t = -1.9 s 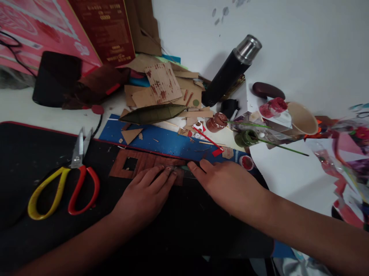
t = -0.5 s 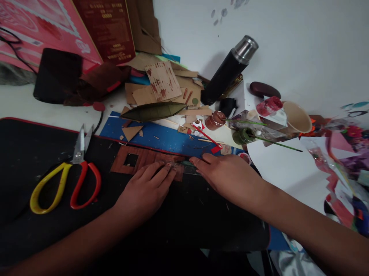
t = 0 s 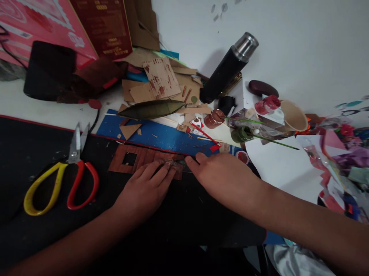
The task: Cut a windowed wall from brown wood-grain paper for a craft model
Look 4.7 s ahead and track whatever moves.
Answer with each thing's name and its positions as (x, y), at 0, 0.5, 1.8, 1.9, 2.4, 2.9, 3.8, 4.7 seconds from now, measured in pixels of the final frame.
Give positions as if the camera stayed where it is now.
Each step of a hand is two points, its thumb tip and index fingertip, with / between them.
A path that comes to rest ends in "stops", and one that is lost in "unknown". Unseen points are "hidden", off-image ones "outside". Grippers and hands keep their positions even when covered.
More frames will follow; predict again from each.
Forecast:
dark green utility knife: (183, 163) (185, 162) (178, 160) (176, 160) (180, 161) (184, 162) (194, 166) (197, 169)
small ruler: (184, 169) (185, 169) (184, 169) (184, 169) (184, 168) (184, 169) (178, 176) (177, 175)
left hand: (164, 180)/(174, 169) (164, 180)/(174, 170) (165, 180)/(175, 169) (164, 180)/(174, 169) (164, 179)/(174, 169) (164, 179)/(174, 169) (164, 177)/(170, 161) (150, 172)/(140, 147)
right hand: (205, 167)/(192, 162) (204, 166)/(190, 158) (198, 163)/(185, 157) (198, 163)/(186, 158) (202, 165)/(189, 160) (206, 167)/(190, 160) (191, 176)/(192, 157) (196, 177)/(196, 164)

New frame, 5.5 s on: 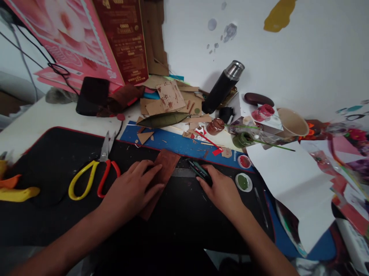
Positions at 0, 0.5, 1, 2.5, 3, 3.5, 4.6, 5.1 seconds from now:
brown wood-grain wall strip with window: (160, 180) (158, 181) (163, 176) (156, 170) (168, 188) stops
dark green utility knife: (199, 171) (200, 172) (201, 176) (214, 184) (200, 180) (200, 174) (199, 168) (199, 168)
small ruler: (183, 172) (181, 173) (186, 176) (192, 180) (183, 179) (183, 176) (184, 166) (184, 165)
left hand: (161, 181)/(161, 166) (147, 193)/(151, 177) (151, 201)/(158, 179) (146, 196)/(150, 192) (172, 226)/(167, 220) (168, 191)/(178, 182) (171, 186)/(175, 172) (171, 186)/(176, 172)
right hand: (200, 177)/(200, 169) (200, 178)/(202, 171) (202, 184)/(205, 176) (214, 194)/(223, 197) (205, 187)/(208, 188) (199, 183)/(200, 174) (199, 173)/(199, 165) (199, 172)/(200, 166)

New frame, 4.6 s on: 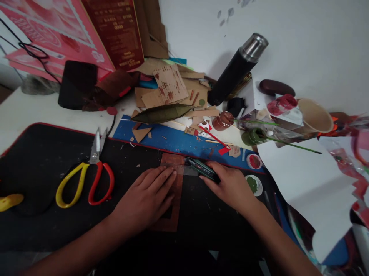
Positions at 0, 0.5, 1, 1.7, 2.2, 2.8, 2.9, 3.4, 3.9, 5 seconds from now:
dark green utility knife: (203, 169) (203, 169) (203, 169) (204, 166) (203, 170) (202, 170) (202, 170) (203, 170) (202, 169) (189, 165)
right hand: (203, 176)/(204, 166) (204, 175)/(204, 167) (203, 175)/(204, 167) (204, 175)/(205, 166) (204, 178)/(206, 168) (204, 178)/(206, 168) (205, 178)/(206, 168) (204, 179)/(206, 169) (201, 181)/(202, 176) (196, 172)/(189, 161)

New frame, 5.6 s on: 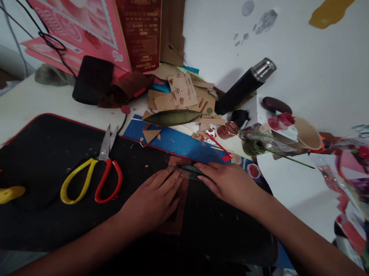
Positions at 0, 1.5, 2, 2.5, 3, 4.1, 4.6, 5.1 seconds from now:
right hand: (201, 176)/(195, 166) (214, 175)/(197, 165) (212, 176)/(200, 167) (206, 177)/(198, 167) (201, 175)/(196, 166) (209, 173)/(195, 166) (212, 173)/(198, 166) (216, 175)/(200, 166)

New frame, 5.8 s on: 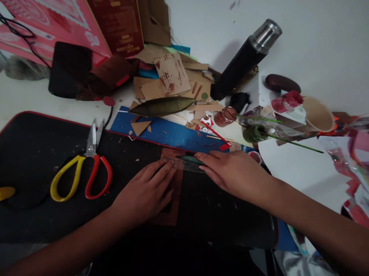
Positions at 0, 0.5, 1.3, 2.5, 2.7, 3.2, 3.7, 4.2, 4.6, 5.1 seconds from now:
dark green utility knife: (193, 159) (191, 163) (191, 162) (193, 161) (193, 161) (192, 162) (189, 161) (192, 162) (187, 161) (185, 160)

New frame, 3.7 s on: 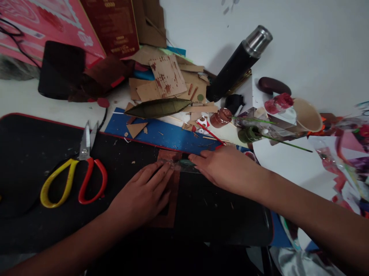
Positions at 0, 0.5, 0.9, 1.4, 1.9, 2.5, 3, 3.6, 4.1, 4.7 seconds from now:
dark green utility knife: (186, 162) (189, 163) (184, 163) (182, 162) (179, 161) (181, 162) (185, 163) (186, 163) (190, 160) (182, 162)
right hand: (204, 164)/(192, 159) (206, 167)/(193, 160) (199, 166)/(189, 158) (196, 165)/(187, 158) (194, 164)/(186, 159) (203, 165)/(190, 159) (208, 166)/(191, 158) (209, 169)/(194, 162) (201, 166)/(195, 158) (195, 166)/(187, 158)

